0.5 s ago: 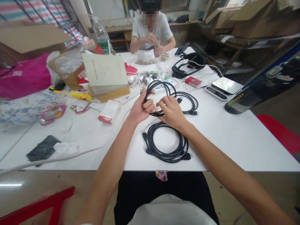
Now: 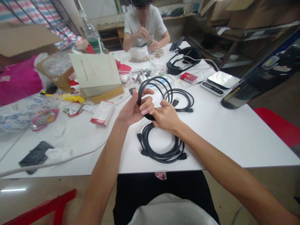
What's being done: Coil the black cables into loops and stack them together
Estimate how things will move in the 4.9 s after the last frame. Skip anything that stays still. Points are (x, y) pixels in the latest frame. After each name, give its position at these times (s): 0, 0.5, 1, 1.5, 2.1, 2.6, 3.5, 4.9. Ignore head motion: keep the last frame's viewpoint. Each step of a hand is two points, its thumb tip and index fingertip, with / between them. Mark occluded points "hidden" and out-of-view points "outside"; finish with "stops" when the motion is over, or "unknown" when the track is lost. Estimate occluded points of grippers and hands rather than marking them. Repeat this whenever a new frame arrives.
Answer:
black cable: (155, 97) (180, 79) (157, 96) (145, 114) (147, 117) hidden hidden hidden
black cable: (181, 100) (181, 100) (181, 100) (181, 100) (181, 100) (181, 100) (178, 98) (161, 99)
stack of coiled black cables: (162, 142) (162, 142) (151, 128) (146, 123) (147, 120) (149, 121) (166, 139) (166, 139)
left hand: (129, 88)/(143, 91) (167, 130)/(169, 116) (152, 113)/(152, 110) (144, 107)/(144, 103) (137, 92)/(145, 100) (149, 110)/(153, 103) (166, 112)/(169, 112) (149, 96)/(152, 96)
right hand: (153, 118)/(151, 116) (170, 92)/(170, 99) (153, 112)/(153, 112) (143, 141)/(150, 124) (139, 137)/(150, 129) (150, 110)/(156, 111) (162, 108)/(168, 106) (158, 110)/(162, 109)

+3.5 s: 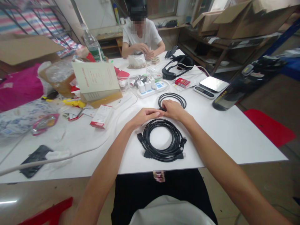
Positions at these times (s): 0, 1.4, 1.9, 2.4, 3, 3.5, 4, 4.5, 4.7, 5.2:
black cable: (172, 101) (156, 102) (159, 70) (156, 68) (156, 87) (147, 98) (151, 96) (174, 91) (159, 126) (158, 122)
left hand: (161, 114)/(164, 114) (145, 100)/(148, 100) (158, 119)/(159, 114) (150, 110)/(150, 103) (144, 108)/(144, 101) (142, 107)/(142, 101) (143, 104)/(143, 99) (155, 132)/(162, 118) (156, 127)/(161, 118) (153, 112)/(154, 108)
right hand: (158, 111)/(164, 108) (154, 112)/(158, 112) (172, 58)/(168, 70) (166, 38)/(163, 56) (196, 2)/(173, 31) (146, 101)/(147, 103) (146, 104)/(148, 103) (167, 104)/(171, 102) (152, 139)/(158, 136) (149, 142)/(157, 134)

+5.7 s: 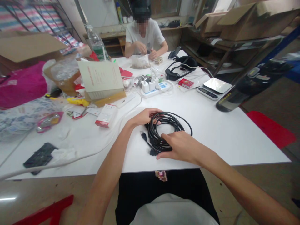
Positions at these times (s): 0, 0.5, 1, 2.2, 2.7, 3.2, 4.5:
black cable: (169, 128) (169, 128) (165, 118) hidden hidden hidden hidden
stack of coiled black cables: (165, 134) (165, 132) (161, 121) (162, 116) stops
left hand: (162, 124)/(165, 114) (163, 115)/(165, 114) (157, 103)/(158, 107) (152, 110)/(155, 104) (155, 112)/(157, 104) (152, 101)/(152, 101) (146, 100)/(143, 101)
right hand: (158, 157)/(166, 143) (157, 152)/(163, 144) (154, 140)/(161, 130) (157, 134)/(164, 125) (160, 132)/(167, 123) (180, 97)/(178, 107) (182, 97)/(181, 108)

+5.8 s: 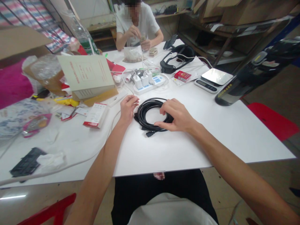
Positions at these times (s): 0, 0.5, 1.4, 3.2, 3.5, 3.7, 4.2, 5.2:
black cable: hidden hidden hidden (188, 81) (190, 79) (192, 76) (196, 52) outside
stack of coiled black cables: (155, 115) (159, 110) (178, 94) stops
left hand: (138, 98)/(135, 99) (137, 98)/(134, 98) (138, 99)/(136, 99) (137, 99)/(135, 100) (142, 101)/(142, 103) (150, 107)/(153, 109) (151, 113)/(152, 114) (149, 111)/(150, 112)
right hand: (155, 125)/(162, 116) (153, 131)/(160, 121) (166, 108)/(174, 101) (189, 83)/(188, 88) unknown

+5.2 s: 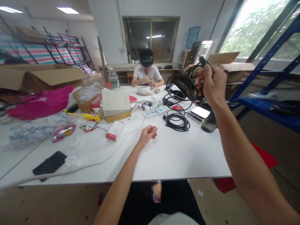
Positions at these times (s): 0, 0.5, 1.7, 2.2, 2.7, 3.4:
black cable: (185, 83) (180, 95) (189, 99) hidden hidden (159, 130)
left hand: (158, 128)/(157, 130) (152, 107)/(153, 107) (176, 90)/(172, 90) (172, 112)/(173, 111) (177, 141)/(174, 129) (135, 150)/(143, 145)
right hand: (205, 63)/(201, 74) (193, 79)/(190, 87) (200, 85)/(201, 93) unknown

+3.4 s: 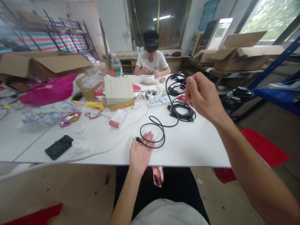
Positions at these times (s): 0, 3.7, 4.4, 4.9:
black cable: hidden (182, 108) (184, 111) (189, 116)
black cable: (162, 119) (157, 133) stops
left hand: (137, 137)/(145, 133) (183, 179)/(182, 188) (173, 148)/(176, 142) (161, 132)/(160, 126)
right hand: (188, 79)/(189, 90) (187, 105)/(186, 110) unknown

